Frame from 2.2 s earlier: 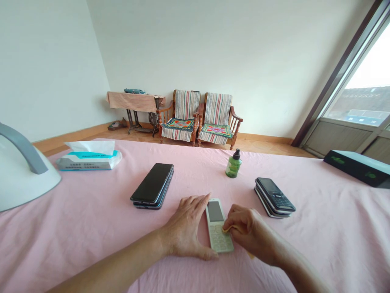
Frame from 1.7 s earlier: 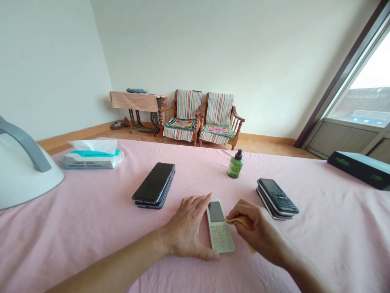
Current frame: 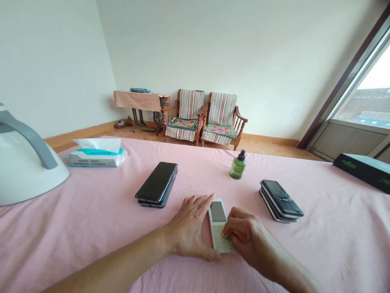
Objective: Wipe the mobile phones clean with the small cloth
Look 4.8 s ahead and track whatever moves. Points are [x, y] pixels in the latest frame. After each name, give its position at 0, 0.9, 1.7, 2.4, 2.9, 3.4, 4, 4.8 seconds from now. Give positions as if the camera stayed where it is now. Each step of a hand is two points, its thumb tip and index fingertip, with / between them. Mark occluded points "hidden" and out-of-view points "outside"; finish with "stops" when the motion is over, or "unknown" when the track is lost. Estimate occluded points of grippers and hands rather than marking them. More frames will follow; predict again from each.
small yellow cloth: [225, 234] [226, 228] [225, 229] [221, 230] [221, 236] [220, 237] [219, 232] [216, 232]
right hand: [237, 235]/[227, 242] [237, 233]/[223, 236] [235, 232]/[222, 237] [232, 237]/[219, 242] [233, 240]/[221, 247] [228, 240]/[216, 250] [229, 236]/[215, 241] [227, 235]/[212, 240]

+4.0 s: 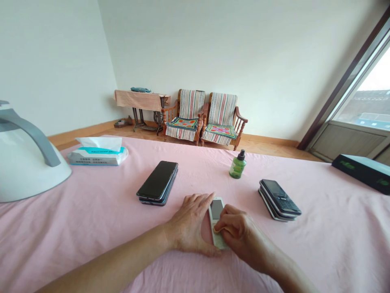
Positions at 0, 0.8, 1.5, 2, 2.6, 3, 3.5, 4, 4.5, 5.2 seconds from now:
small yellow cloth: [218, 230] [216, 229] [215, 234] [219, 245] [240, 233] [237, 233] [226, 233] [233, 230] [226, 233] [228, 228]
right hand: [229, 233]/[215, 238] [226, 232]/[212, 237] [225, 237]/[212, 243] [229, 245]/[215, 254] [238, 234]/[231, 238] [235, 234]/[224, 239] [230, 237]/[218, 243] [235, 232]/[226, 237] [231, 235]/[220, 241] [231, 230]/[222, 234]

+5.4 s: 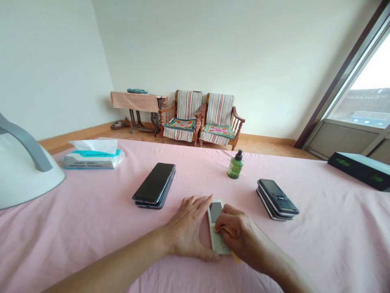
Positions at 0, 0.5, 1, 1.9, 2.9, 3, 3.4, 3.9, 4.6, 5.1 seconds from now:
small yellow cloth: [223, 230] [221, 233] [225, 227] [227, 230] [229, 232] [223, 228] [220, 232] [228, 231] [229, 235] [235, 235]
right hand: [230, 235]/[221, 241] [228, 235]/[219, 242] [231, 231]/[220, 235] [232, 232]/[223, 239] [233, 234]/[223, 240] [232, 232]/[220, 237] [227, 235]/[215, 238] [232, 234]/[222, 236] [237, 239]/[227, 245] [235, 238]/[225, 244]

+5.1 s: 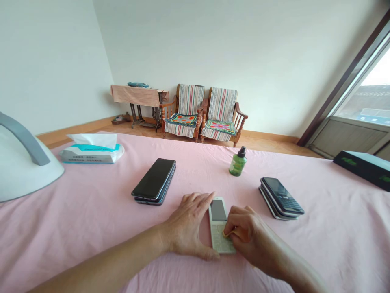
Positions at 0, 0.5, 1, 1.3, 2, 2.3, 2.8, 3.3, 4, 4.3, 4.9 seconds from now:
small yellow cloth: [235, 234] [219, 236] [233, 228] [233, 235] [226, 237] [247, 234] [227, 236] [231, 236] [226, 235] [226, 235] [228, 237]
right hand: [235, 236]/[225, 242] [229, 239]/[219, 248] [236, 228]/[225, 233] [234, 235]/[224, 240] [233, 238]/[224, 247] [245, 230]/[235, 238] [232, 239]/[220, 245] stops

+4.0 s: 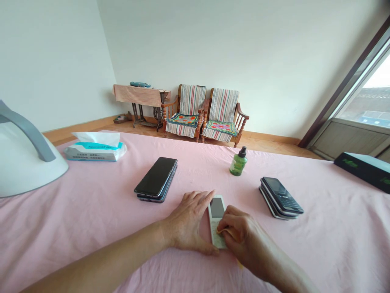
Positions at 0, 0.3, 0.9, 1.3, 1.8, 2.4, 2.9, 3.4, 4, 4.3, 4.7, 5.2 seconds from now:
white keypad mobile phone: [219, 221] [219, 221] [220, 222] [219, 221] [215, 217] stops
small yellow cloth: [225, 232] [225, 232] [228, 234] [226, 232] [242, 235] [228, 235] [230, 235] [218, 233] [220, 233] [220, 233] [214, 234] [219, 233]
right hand: [230, 237]/[219, 242] [229, 237]/[218, 242] [232, 237]/[220, 241] [232, 237]/[219, 242] [237, 230]/[228, 234] [231, 235]/[219, 240] [230, 233]/[218, 239] [225, 235]/[213, 240] [224, 235]/[214, 240] [225, 234]/[213, 239] [220, 233]/[210, 243] [224, 235]/[213, 241]

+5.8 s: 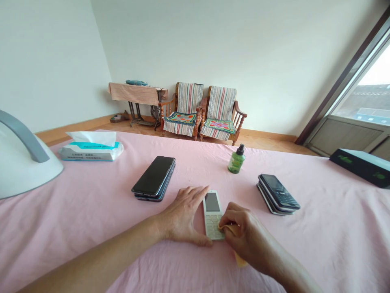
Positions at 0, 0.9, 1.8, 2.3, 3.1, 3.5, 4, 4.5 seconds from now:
small yellow cloth: [229, 230] [230, 231] [233, 232] [237, 233] [222, 228] [222, 228] [221, 224] [221, 231]

